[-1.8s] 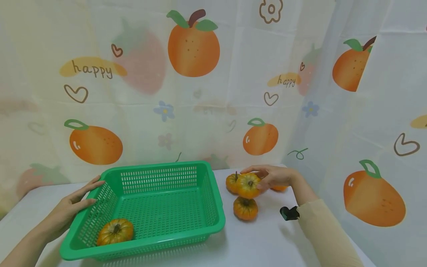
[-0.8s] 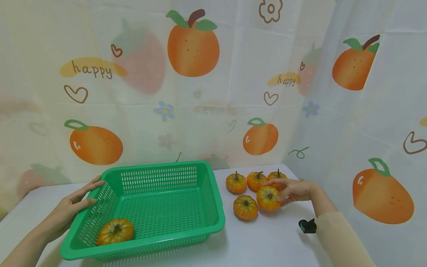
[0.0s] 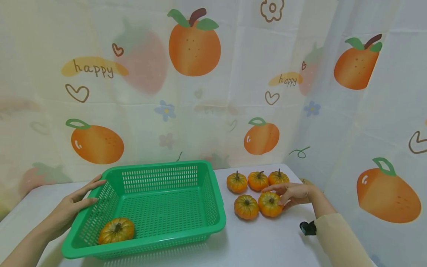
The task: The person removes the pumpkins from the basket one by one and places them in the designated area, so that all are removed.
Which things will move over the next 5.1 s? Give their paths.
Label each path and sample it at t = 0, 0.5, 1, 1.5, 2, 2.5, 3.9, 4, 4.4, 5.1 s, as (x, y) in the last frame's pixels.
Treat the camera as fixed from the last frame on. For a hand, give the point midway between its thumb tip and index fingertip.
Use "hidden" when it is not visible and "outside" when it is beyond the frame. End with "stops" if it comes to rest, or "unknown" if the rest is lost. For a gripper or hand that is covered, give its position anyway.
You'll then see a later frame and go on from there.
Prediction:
right hand: (266, 197) (266, 196) (267, 195) (269, 193) (268, 183) (246, 174) (179, 167) (174, 168) (147, 178) (123, 196)

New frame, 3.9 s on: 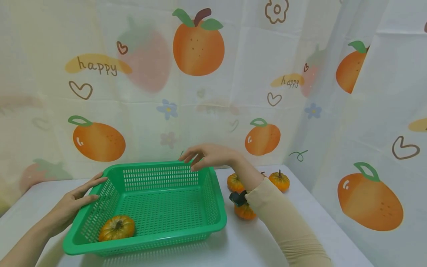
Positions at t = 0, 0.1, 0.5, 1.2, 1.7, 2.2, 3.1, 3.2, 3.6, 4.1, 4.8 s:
small orange pumpkin: (117, 229) (117, 229) (117, 229) (117, 229) (117, 229) (117, 229) (114, 230) (114, 229) (116, 230) (119, 223) (128, 203)
right hand: (180, 166) (176, 167) (149, 176) (124, 193) (117, 206) (114, 216) (111, 228) (111, 228) (114, 230) (117, 222) (125, 203)

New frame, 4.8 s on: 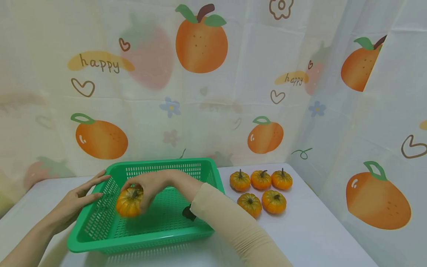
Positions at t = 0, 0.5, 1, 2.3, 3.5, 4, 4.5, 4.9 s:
small orange pumpkin: (131, 202) (143, 183) (161, 172) (214, 169) (272, 178) (289, 184) (295, 192) (296, 196)
right hand: (128, 202) (140, 182) (157, 172) (209, 168) (267, 177) (283, 183) (290, 190) (290, 195)

